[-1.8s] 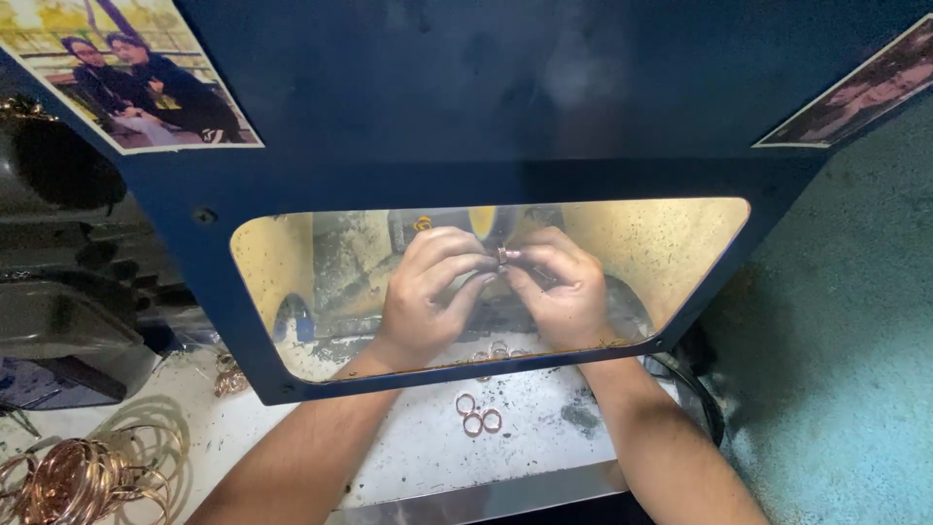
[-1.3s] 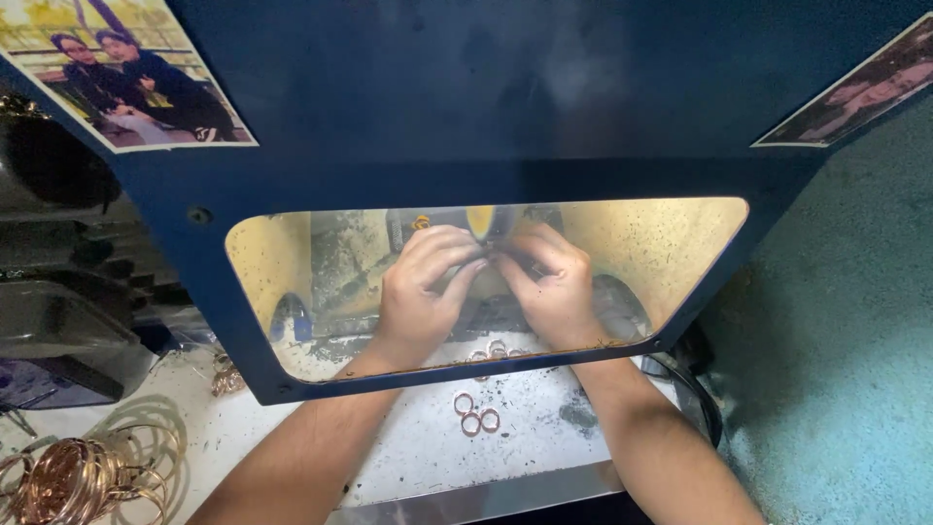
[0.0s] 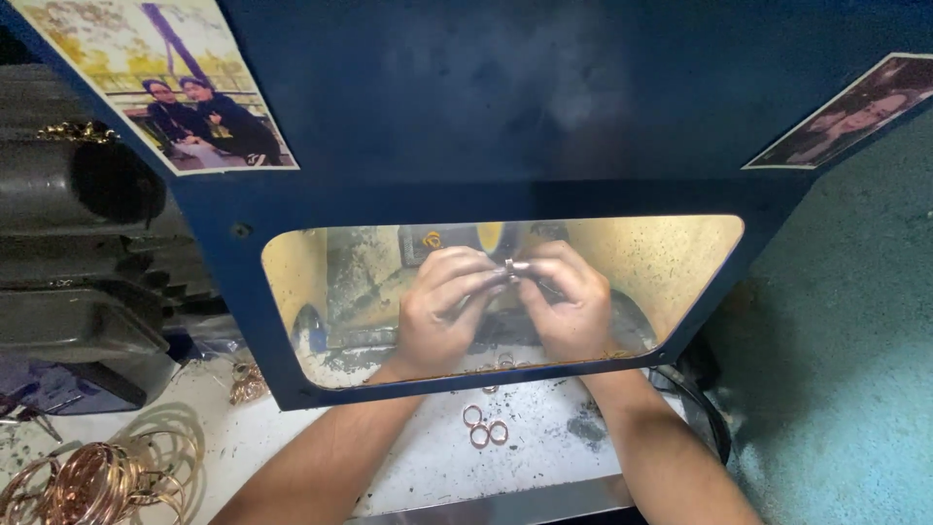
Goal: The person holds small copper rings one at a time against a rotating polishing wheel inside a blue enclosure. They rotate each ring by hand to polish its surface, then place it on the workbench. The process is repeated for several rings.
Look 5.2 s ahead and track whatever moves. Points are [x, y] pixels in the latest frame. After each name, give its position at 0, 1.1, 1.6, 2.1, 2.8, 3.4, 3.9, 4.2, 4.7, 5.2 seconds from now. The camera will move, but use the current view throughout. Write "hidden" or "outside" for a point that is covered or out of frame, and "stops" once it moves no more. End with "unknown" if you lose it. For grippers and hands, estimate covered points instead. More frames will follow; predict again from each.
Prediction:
small copper ring: [510, 270] [503, 265] [508, 269] [504, 265] [500, 264] [506, 273] [499, 263] [503, 267] [504, 284] [495, 281]

